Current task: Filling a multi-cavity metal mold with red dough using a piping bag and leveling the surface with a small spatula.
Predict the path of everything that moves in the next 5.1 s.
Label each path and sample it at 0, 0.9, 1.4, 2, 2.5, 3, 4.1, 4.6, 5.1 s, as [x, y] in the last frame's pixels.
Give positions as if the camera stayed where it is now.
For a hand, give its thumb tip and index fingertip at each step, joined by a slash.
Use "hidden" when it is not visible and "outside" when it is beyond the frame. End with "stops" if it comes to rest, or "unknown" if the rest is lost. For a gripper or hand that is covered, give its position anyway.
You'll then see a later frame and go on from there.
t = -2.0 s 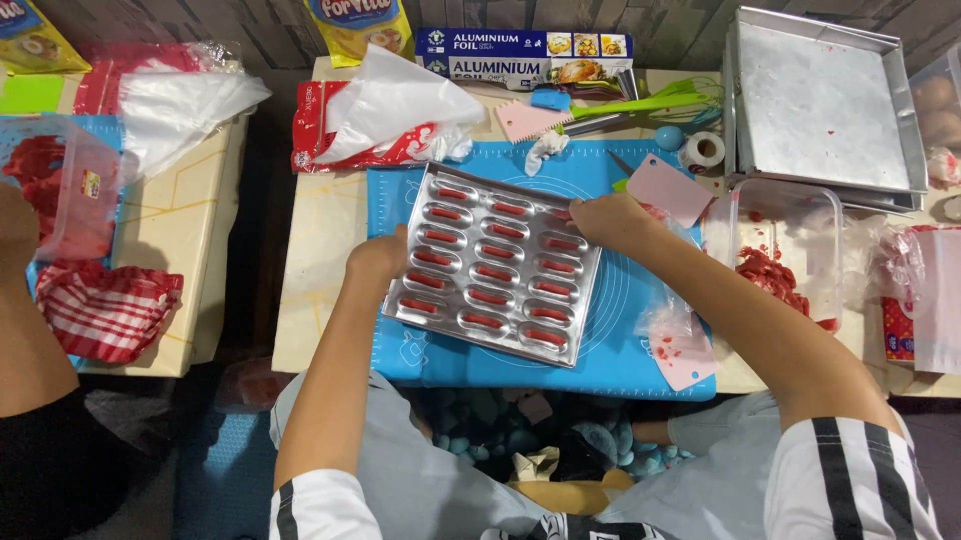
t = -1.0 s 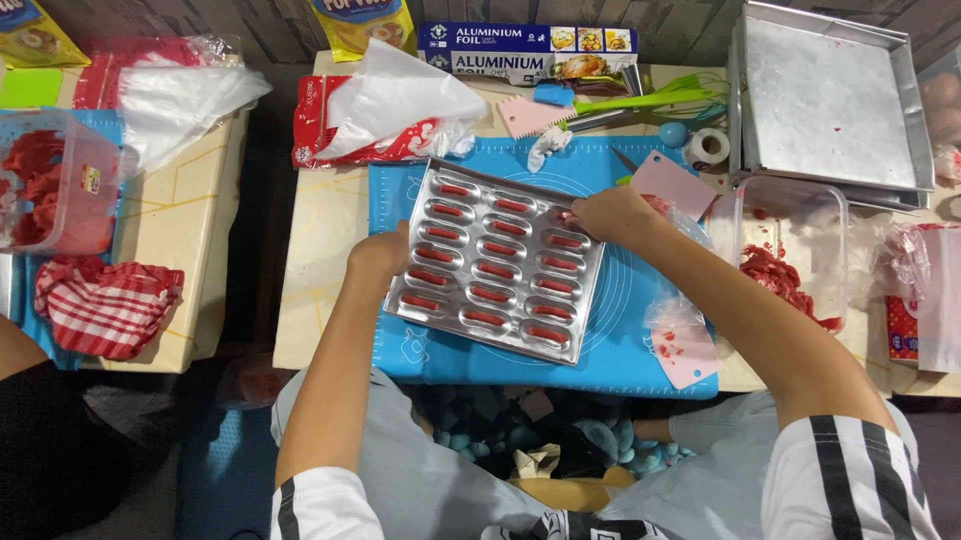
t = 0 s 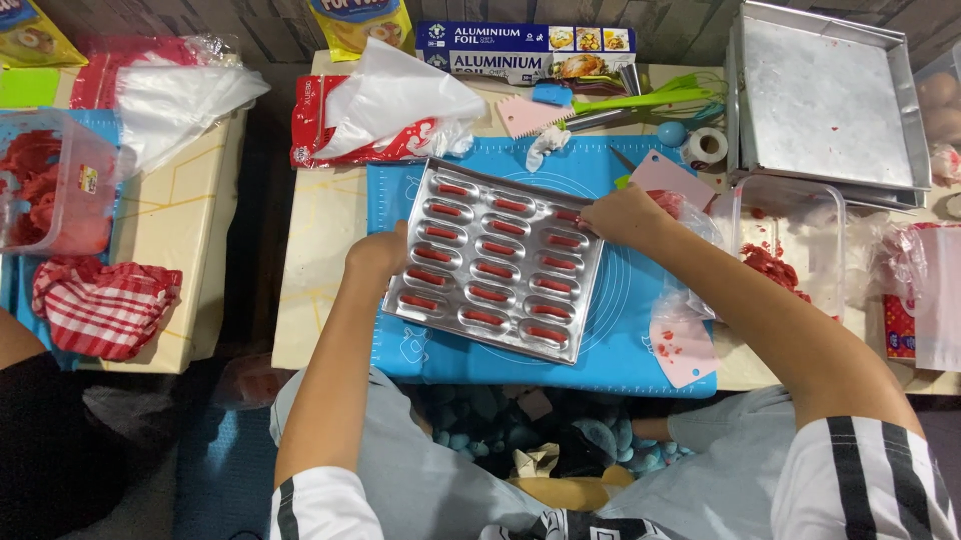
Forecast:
metal multi-cavity mold tray: [494, 260] [495, 261] [488, 257] [486, 257] [542, 250] [566, 181] [532, 153] stops
clear piping bag with red dough: [683, 252] [720, 263] [844, 326] [849, 353] stops
small lime-green spatula: [623, 183] [623, 183] [623, 183] [645, 230] hidden hidden [635, 335] [623, 342] [623, 345]
left hand: [403, 256]/[408, 227] [395, 262]/[398, 230] [396, 248]/[395, 225] [394, 241]/[372, 200] [404, 250]/[384, 220] [460, 291]/[461, 255] [495, 313]/[500, 283] [490, 309]/[499, 281] [485, 305]/[495, 276]
right hand: [592, 221]/[602, 227] [618, 222]/[638, 228] [731, 229]/[752, 243] [673, 265]/[669, 260] [642, 265]/[644, 246] [678, 266]/[656, 265] [640, 349]/[621, 349] [629, 356]/[611, 355] [623, 360]/[601, 356]

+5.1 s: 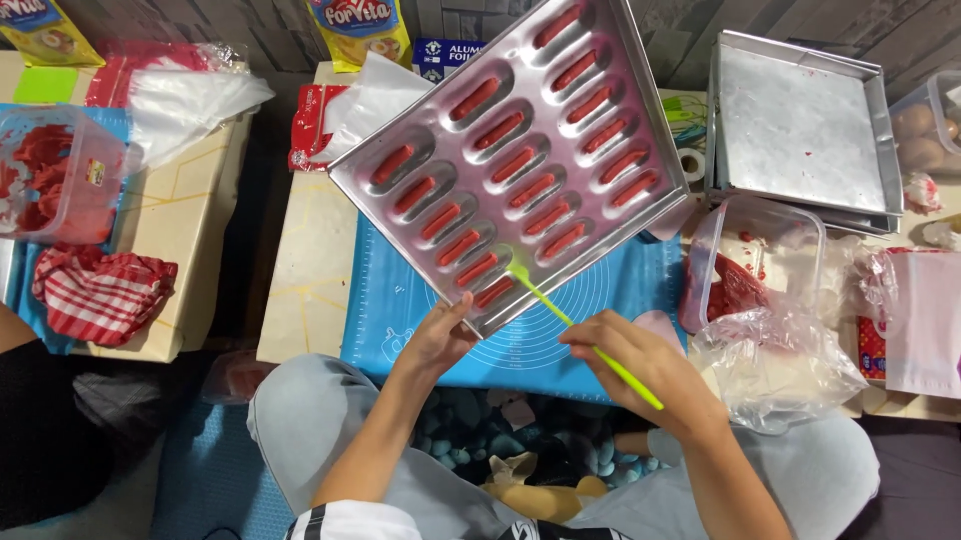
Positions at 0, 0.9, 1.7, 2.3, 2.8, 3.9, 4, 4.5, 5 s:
metal multi-cavity mold tray: [514, 162] [518, 165] [570, 190] [596, 210] [580, 210] [609, 249] [607, 247] [615, 254] [622, 271]
small lime-green spatula: [583, 334] [579, 356] [620, 362] [619, 350] [617, 342] [615, 334] [617, 333] [610, 340] [645, 326]
left hand: [465, 300]/[478, 274] [472, 305]/[492, 277] [494, 333]/[504, 305] [501, 341]/[510, 312] [499, 338]/[518, 310] [516, 348]/[526, 305] [514, 348]/[524, 305] [516, 345]/[525, 311] [514, 347]/[526, 314]
right hand: [578, 346]/[557, 342] [566, 391]/[559, 363] [604, 396]/[597, 360] [611, 367]/[596, 342] [599, 361]/[604, 340] [600, 353]/[598, 326] [601, 352]/[602, 326] [595, 357]/[598, 333] [627, 339]/[624, 320]

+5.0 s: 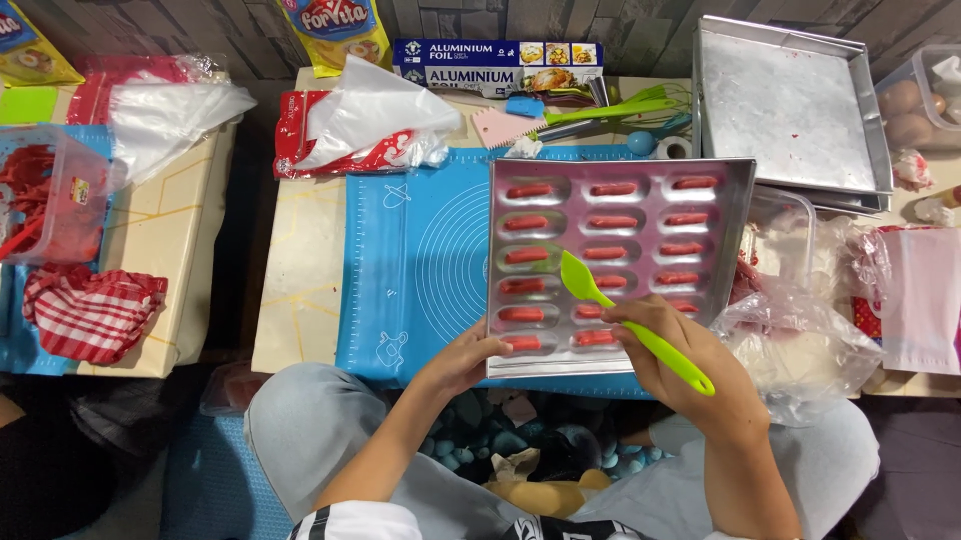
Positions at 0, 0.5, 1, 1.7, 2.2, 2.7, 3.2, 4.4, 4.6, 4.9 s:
metal multi-cavity mold tray: [613, 264] [622, 282] [628, 284] [631, 298] [633, 300] [630, 301] [632, 319] [561, 338] [554, 346] [549, 281]
small lime-green spatula: [632, 321] [619, 331] [663, 326] [647, 306] [644, 312] [677, 299] [671, 302] [721, 249] [680, 258] [679, 243]
left hand: [507, 346]/[519, 312] [511, 354]/[525, 318] [511, 357]/[528, 319] [512, 357]/[532, 323] [516, 360]/[535, 324] [513, 359]/[534, 323] [512, 365]/[536, 331] [427, 325]/[454, 287] [421, 306]/[448, 270] [387, 287]/[439, 273]
right hand: [614, 335]/[611, 316] [604, 333]/[605, 323] [642, 328]/[636, 318] [643, 312]/[629, 297] [628, 314]/[637, 306] [652, 306]/[661, 292] [654, 300]/[653, 291] [710, 263]/[710, 257] [664, 283]/[671, 267] [664, 257]/[661, 242]

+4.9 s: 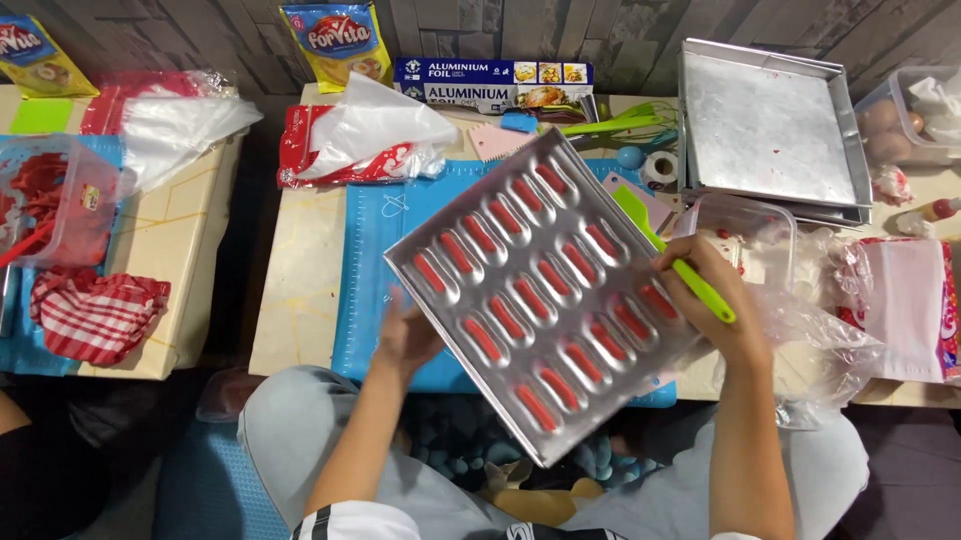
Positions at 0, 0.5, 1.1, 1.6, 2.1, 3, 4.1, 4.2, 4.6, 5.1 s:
metal multi-cavity mold tray: [548, 293] [519, 292] [524, 308] [523, 310] [526, 312] [509, 318] [523, 323] [521, 318] [518, 305] [511, 305]
small lime-green spatula: [673, 256] [675, 259] [593, 276] [595, 271] [610, 267] [616, 289] [623, 255] [624, 254] [622, 230] [625, 255]
left hand: [389, 297]/[440, 285] [398, 279]/[428, 263] [413, 287]/[446, 277] [413, 285]/[444, 276] [409, 285]/[438, 273] [423, 262]/[429, 274] [458, 258]/[445, 271] [454, 253]/[442, 266] [460, 252]/[446, 261] [439, 218]/[445, 204]
right hand: [659, 270]/[655, 255] [674, 283]/[662, 271] [596, 308]/[585, 294] [593, 301]/[585, 287] [612, 296]/[600, 281] [619, 293]/[620, 284] [650, 245]/[644, 246] [649, 246]/[643, 246] [650, 210]/[643, 216] [667, 237]/[647, 241]

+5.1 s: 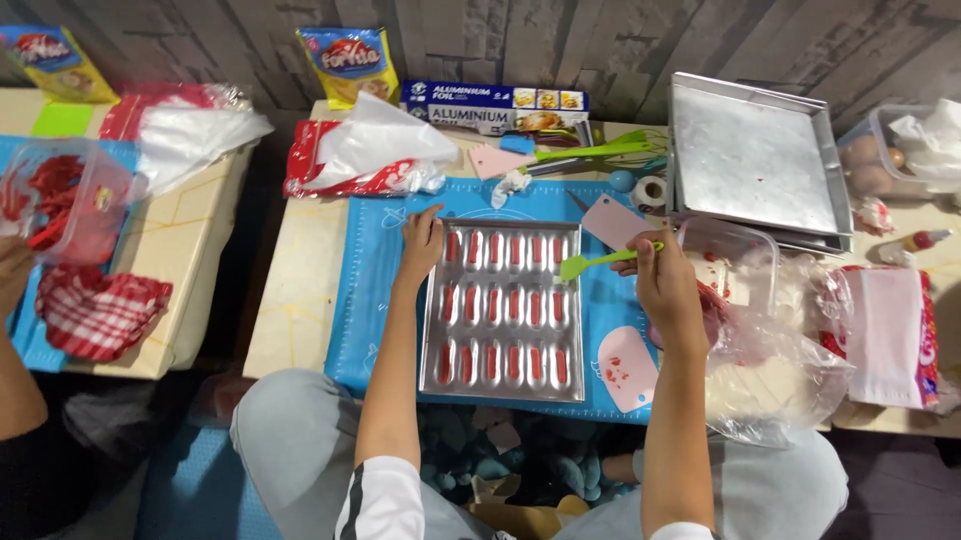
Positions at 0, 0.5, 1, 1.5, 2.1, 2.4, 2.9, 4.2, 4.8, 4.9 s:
small lime-green spatula: [608, 258] [604, 237] [579, 234] [574, 246] [567, 253] [567, 253] [554, 238] [549, 229] [533, 239] [527, 240]
left hand: [437, 221]/[443, 208] [446, 215]/[449, 226] stops
right hand: [648, 242]/[630, 246] [632, 222]/[620, 231] [592, 213]/[591, 227] [586, 220]/[590, 233] [567, 234]/[574, 243] [570, 233]/[579, 243] [562, 224]/[562, 236] [559, 213]/[564, 225] [541, 221]/[548, 235] [536, 223]/[544, 235]

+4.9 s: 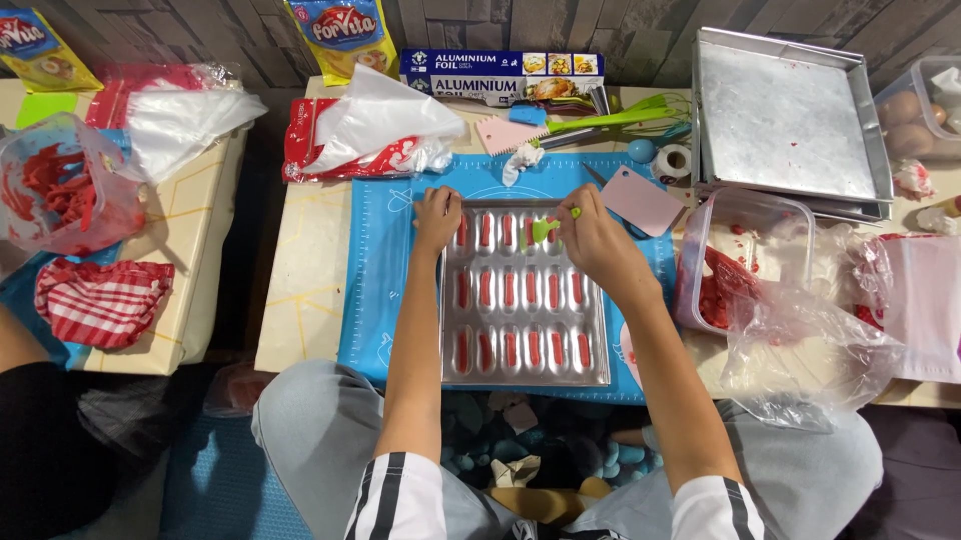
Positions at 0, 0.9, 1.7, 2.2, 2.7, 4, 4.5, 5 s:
small lime-green spatula: [554, 224] [550, 223] [521, 229] [514, 212] [512, 216] [499, 210] [500, 217] [497, 227]
right hand: [563, 205]/[572, 218] [561, 205]/[564, 218] [528, 210]/[534, 221] [523, 187]/[528, 196] [516, 189]/[524, 200] [498, 192]/[506, 201] [501, 199]/[511, 210] [497, 207]/[509, 217]

